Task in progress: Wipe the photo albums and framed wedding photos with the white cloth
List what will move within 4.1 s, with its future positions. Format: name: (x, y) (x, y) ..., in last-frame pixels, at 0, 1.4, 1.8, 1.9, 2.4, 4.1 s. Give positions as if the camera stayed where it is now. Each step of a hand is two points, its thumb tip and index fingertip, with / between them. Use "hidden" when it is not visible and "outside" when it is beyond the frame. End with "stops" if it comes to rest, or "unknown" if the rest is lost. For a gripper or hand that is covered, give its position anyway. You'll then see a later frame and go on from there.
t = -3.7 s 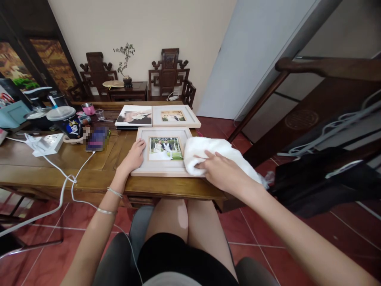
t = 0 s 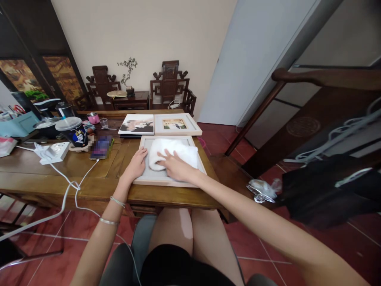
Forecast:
white cloth: (171, 154) (175, 165) (181, 167) (169, 166) (213, 165) (201, 173)
right hand: (171, 168)/(155, 163) (175, 179)/(162, 181) (173, 179)/(161, 183) (168, 179)/(158, 183) (218, 179)/(199, 180) (208, 192)/(191, 196)

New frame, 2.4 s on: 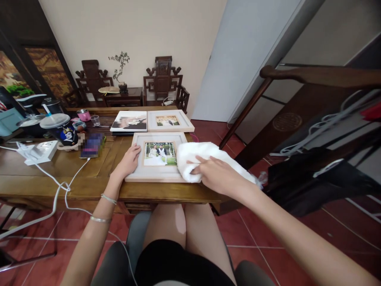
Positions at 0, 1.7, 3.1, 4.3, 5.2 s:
white cloth: (204, 160) (192, 169) (178, 144) (160, 162) (173, 135)
right hand: (208, 174)/(190, 175) (198, 187)/(182, 192) (174, 157)/(162, 153) (165, 176)/(147, 178) (167, 146)/(156, 144)

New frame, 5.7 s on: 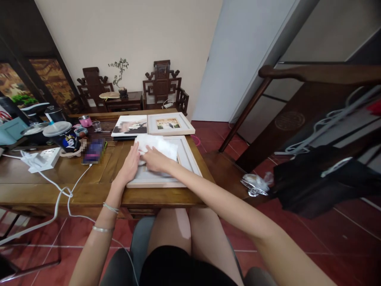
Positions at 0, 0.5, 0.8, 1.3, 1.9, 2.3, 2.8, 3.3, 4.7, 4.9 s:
white cloth: (157, 149) (163, 166) (168, 167) (193, 167) (199, 167) (197, 144) (160, 136) (195, 140) (190, 173) (181, 152)
left hand: (139, 152)/(139, 143) (141, 153)/(142, 148) (137, 150)/(140, 148) (143, 158)/(143, 152) (138, 160)/(143, 152) stops
right hand: (149, 161)/(140, 160) (164, 181)/(151, 186) (162, 183)/(155, 188) (198, 185)/(179, 187) (204, 187)/(185, 188) (196, 154)/(184, 155) (158, 146)/(150, 145) (193, 148)/(186, 152) (196, 185)/(179, 189) (181, 165)/(166, 162)

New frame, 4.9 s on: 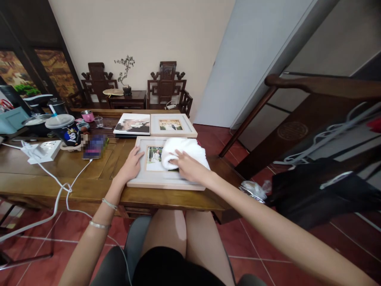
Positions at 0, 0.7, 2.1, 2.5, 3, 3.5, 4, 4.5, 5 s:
white cloth: (183, 153) hidden (175, 140) (177, 169) (172, 141) (170, 169) (163, 139) (163, 162) (162, 148)
left hand: (139, 161)/(145, 153) (138, 160)/(145, 153) (138, 161)/(145, 153) (139, 161)/(145, 153) (139, 161)/(144, 150) (140, 159)/(145, 151) (140, 158)/(145, 150) (142, 155)/(144, 149) (140, 151)/(142, 145)

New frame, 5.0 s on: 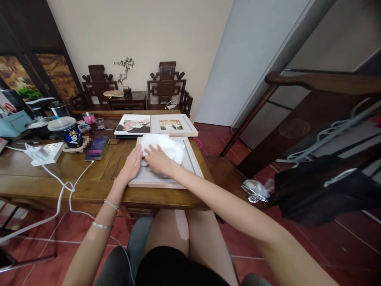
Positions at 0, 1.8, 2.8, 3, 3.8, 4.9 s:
white cloth: (162, 149) hidden (207, 166) (200, 151) (179, 138) (191, 135)
left hand: (141, 151)/(142, 146) (140, 159)/(146, 152) stops

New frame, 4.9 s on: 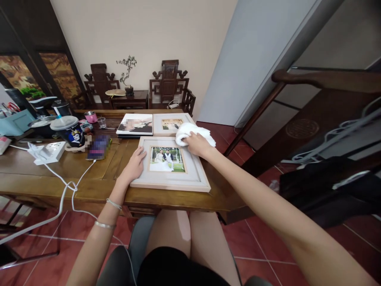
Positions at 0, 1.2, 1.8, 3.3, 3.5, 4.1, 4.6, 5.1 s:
white cloth: (194, 135) (193, 162) (184, 140) (181, 170) (177, 160) (177, 160) (166, 141) (174, 150)
right hand: (191, 145)/(185, 145) (195, 175)/(185, 179) (181, 153)/(171, 147) (187, 182)/(170, 186) (179, 172)/(162, 171) (176, 171)/(163, 173) (162, 154)/(150, 150) unknown

